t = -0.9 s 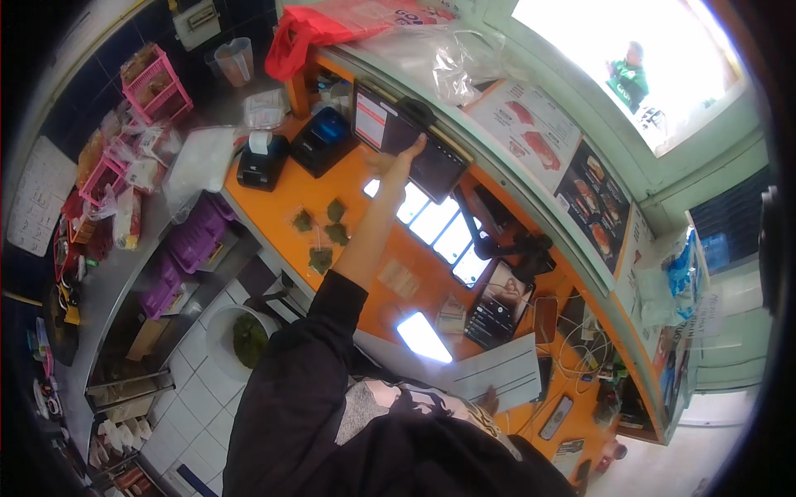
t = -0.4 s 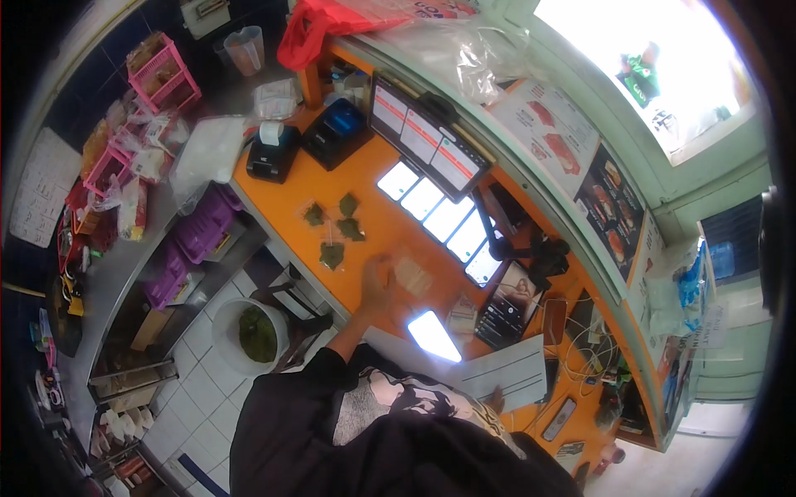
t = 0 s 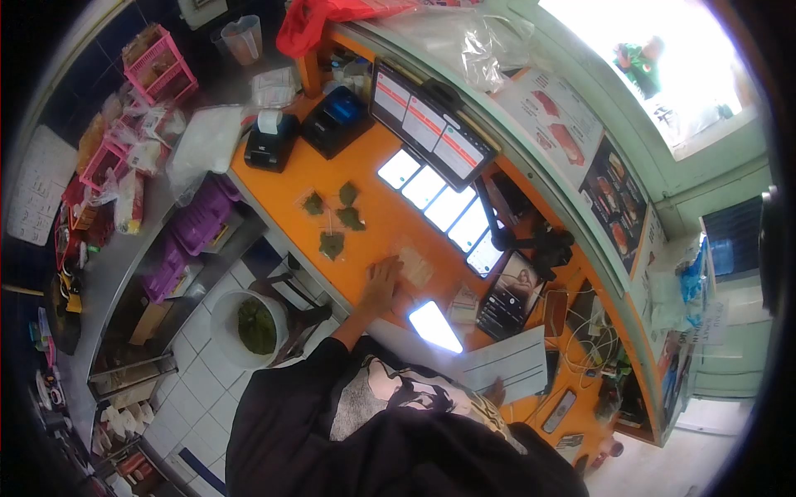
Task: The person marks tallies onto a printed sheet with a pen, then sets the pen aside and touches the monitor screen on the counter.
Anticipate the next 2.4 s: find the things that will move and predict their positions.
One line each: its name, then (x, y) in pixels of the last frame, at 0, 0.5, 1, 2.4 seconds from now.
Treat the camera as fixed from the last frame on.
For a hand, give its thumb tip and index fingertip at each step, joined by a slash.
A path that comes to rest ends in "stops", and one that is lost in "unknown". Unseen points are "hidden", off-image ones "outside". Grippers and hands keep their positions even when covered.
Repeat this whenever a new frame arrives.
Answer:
white printed sheet: (504, 368) (508, 365) (510, 367) (393, 243)
left hand: (398, 284)/(400, 264) (408, 292)/(407, 264) (412, 294)/(410, 264) (383, 277)/(379, 261)
right hand: (475, 394)/(497, 380) (479, 394)/(502, 382) (485, 395)/(509, 379) (375, 200)/(382, 203)

